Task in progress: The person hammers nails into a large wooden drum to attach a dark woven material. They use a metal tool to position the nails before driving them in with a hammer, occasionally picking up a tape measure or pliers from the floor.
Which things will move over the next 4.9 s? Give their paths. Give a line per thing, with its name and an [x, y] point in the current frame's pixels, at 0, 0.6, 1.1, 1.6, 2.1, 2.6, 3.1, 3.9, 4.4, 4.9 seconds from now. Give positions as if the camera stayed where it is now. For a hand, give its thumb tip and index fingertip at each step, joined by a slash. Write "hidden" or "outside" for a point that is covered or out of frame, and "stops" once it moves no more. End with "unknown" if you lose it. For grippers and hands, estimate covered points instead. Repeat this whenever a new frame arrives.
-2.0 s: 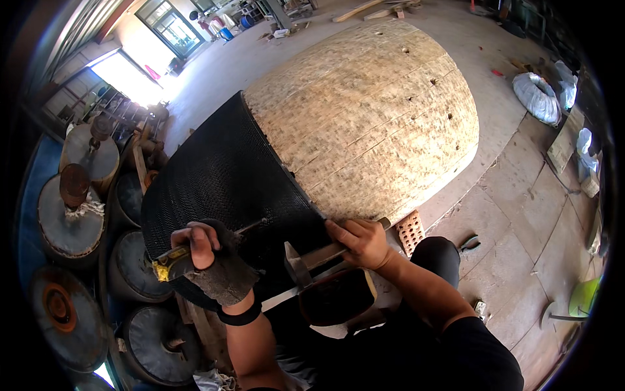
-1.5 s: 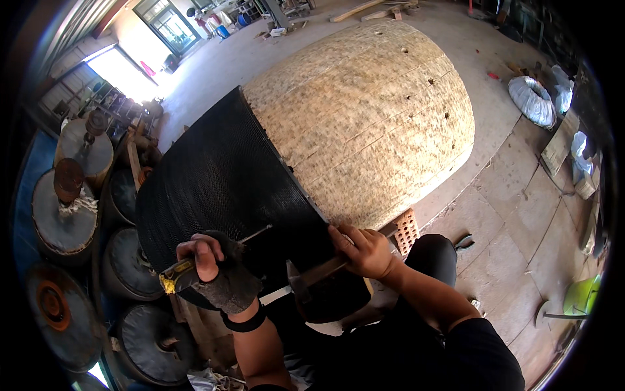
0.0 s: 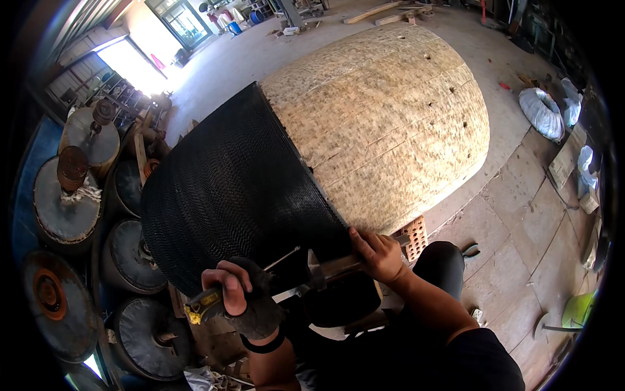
hammer with wooden handle: [337, 267] [338, 271] [448, 251] hidden hidden hidden [463, 247] stops
long screwdriver with black and yellow handle: [239, 283] [247, 289] [288, 319] [349, 317] [362, 290] [370, 283] [379, 264] [402, 225] [380, 219] [373, 219]
narrow black toothed strip: [338, 217] [341, 218] [354, 242] [354, 242] [354, 242] [354, 242] [354, 242] [349, 220] stops
left hand: [235, 278]/[232, 282] [246, 310]/[244, 286] [312, 330]/[284, 319] [376, 330]/[376, 314] [396, 311]/[397, 294] [406, 304]/[409, 289] [410, 291]/[408, 278] [367, 244]/[348, 233] [370, 236]/[362, 233] [366, 238]/[367, 242]
right hand: [359, 249]/[352, 227] [365, 256]/[357, 233] [444, 257]/[447, 245] [450, 294]/[454, 293] [437, 297]/[439, 298] [456, 269]/[462, 260] [418, 289]/[409, 277] [410, 258]/[416, 231] [398, 249]/[389, 216] [390, 247]/[379, 218]

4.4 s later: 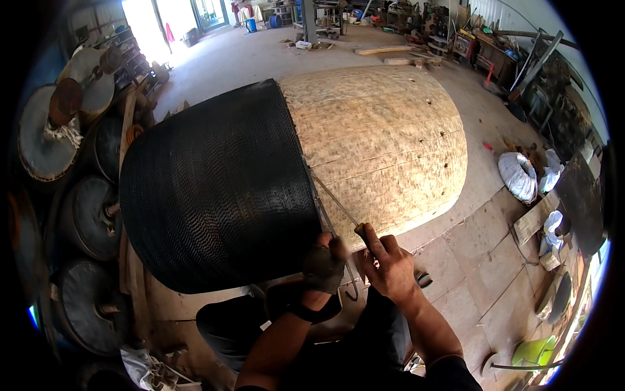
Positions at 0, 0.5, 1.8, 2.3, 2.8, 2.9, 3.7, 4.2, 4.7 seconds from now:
long screwdriver with black and yellow handle: [359, 229] [353, 227] [349, 219] [345, 219] [344, 217] [345, 217] [422, 303] hidden hidden
narrow black toothed strip: [327, 223] [329, 225] [326, 223] [326, 225] [326, 224] [327, 225] [333, 231] [324, 232] [281, 247]
left hand: [345, 244]/[336, 242] [342, 244]/[341, 249] [347, 245]/[339, 245] [346, 246]/[338, 245] [342, 245]/[336, 245] [342, 243]/[337, 243] [307, 172]/[287, 149] [288, 180]/[277, 146] [256, 158]/[224, 136]
right hand: [369, 260]/[369, 226] [361, 257]/[359, 226] [355, 240]/[355, 218] [350, 239]/[349, 218] [347, 237]/[349, 215] [348, 237]/[350, 215] [414, 312]/[427, 300] [388, 336]/[390, 325] [374, 335]/[375, 329]

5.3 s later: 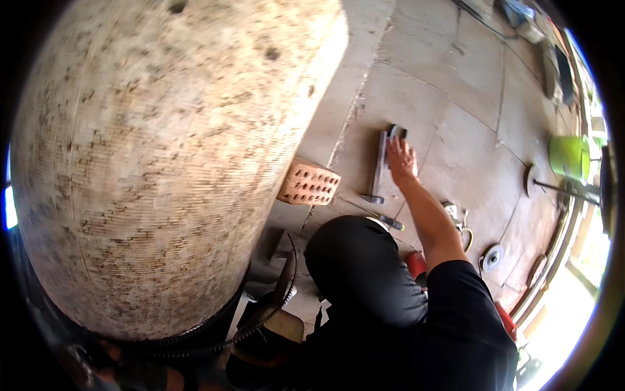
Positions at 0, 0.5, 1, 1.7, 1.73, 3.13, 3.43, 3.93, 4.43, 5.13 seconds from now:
pliers with dark handles: [395, 137] [411, 156] [368, 187] [110, 335] [110, 335] [119, 335] [114, 328] [102, 342] [116, 313] [98, 306]
narrow black toothed strip: [210, 349] [169, 339] [193, 344] [195, 341] [196, 341] [193, 333] [210, 340] [180, 321] [210, 339] [181, 328]
left hand: [92, 350]/[80, 355] [122, 314]/[86, 331] [124, 310]/[89, 328] [116, 315]/[91, 327] [116, 316]/[91, 326] [115, 318]/[92, 321] [116, 320]/[92, 320] [121, 316]/[92, 317] [120, 321]/[94, 315] [122, 321]/[96, 318]
right hand: [392, 158]/[389, 142] [426, 157]/[423, 143] [403, 184]/[397, 177] [158, 276]/[140, 265] [153, 277]/[135, 266] [158, 301]/[145, 285] [150, 296]/[132, 282] [136, 320]/[135, 316] [173, 300]/[148, 281] [130, 309]/[132, 289]

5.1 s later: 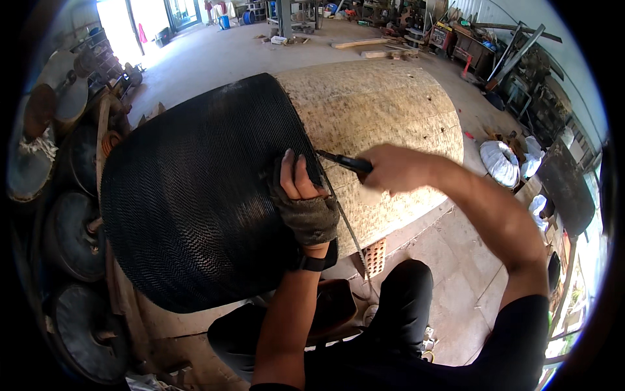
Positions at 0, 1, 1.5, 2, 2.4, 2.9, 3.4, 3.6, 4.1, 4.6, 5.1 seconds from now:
hammer with wooden handle: hidden hidden hidden [413, 267] [413, 267] [413, 267] [424, 287] [439, 294] [436, 232] [407, 219] [420, 204]
pliers with dark handles: [348, 162] [515, 146] [464, 240] [425, 286] [405, 305] [412, 306] hidden hidden hidden hidden hidden
narrow black toothed strip: [349, 227] [347, 236] stops
left hand: [314, 184]/[301, 157] [302, 186]/[298, 156] [309, 321]/[306, 313] [315, 325]/[310, 319] [298, 327]/[293, 319] [296, 331]/[292, 319] [313, 314]/[314, 302] [311, 306]/[309, 296] [302, 215]/[310, 199] [305, 171]/[303, 138] [301, 169]/[302, 132]
right hand: [372, 186]/[375, 185] [502, 168]/[499, 137] [410, 322]/[408, 325] [399, 307]/[401, 305] [399, 314]/[403, 309] [395, 303]/[392, 293] [393, 300]/[394, 300] [406, 301]/[409, 295] [396, 255]/[394, 251] [354, 269]/[351, 263] [357, 276]/[352, 267]

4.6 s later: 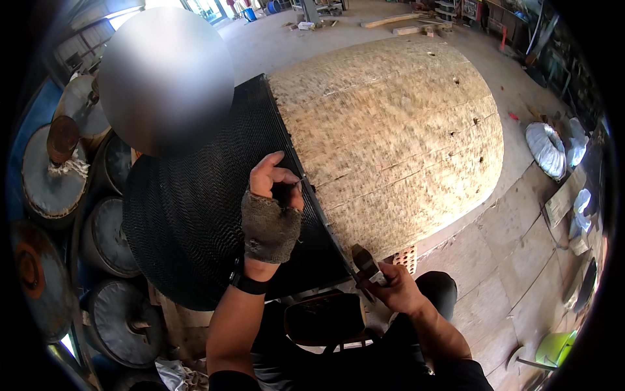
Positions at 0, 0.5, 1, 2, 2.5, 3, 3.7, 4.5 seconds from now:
hammer with wooden handle: [376, 276] [390, 263] [379, 261] [364, 275] [369, 263] [342, 193] [333, 189] [347, 185]
narrow black toothed strip: [332, 238] [332, 238] [329, 233] [329, 231] [341, 248] [346, 245] [346, 247] [353, 260]
left hand: [294, 188]/[282, 153] [290, 184]/[282, 145] [299, 179]/[294, 141] [307, 179]/[294, 143] [311, 182]/[294, 144] [321, 181]/[292, 146] [321, 181]/[281, 140] [320, 209]/[294, 194]
right hand: [362, 284]/[360, 277] [364, 293]/[360, 283] [370, 279]/[368, 264] [360, 289]/[362, 273] [378, 270]/[384, 249] [354, 211]/[363, 186] [350, 206]/[364, 198] [355, 201]/[367, 192]

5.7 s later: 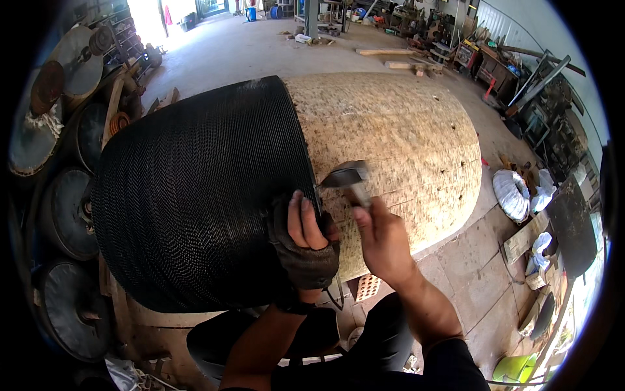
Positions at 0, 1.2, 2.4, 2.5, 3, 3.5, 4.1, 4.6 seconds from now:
hammer with wooden handle: [357, 195] [349, 199] [347, 202] [348, 203] [345, 204] [346, 202] [353, 206] [347, 203]
right hand: [358, 209]/[368, 214] [349, 216]/[362, 215] [348, 219]/[362, 215] [348, 217]/[362, 212] [349, 219]/[362, 216] [349, 219]/[362, 216] [351, 219]/[366, 219] [351, 224]/[362, 218]

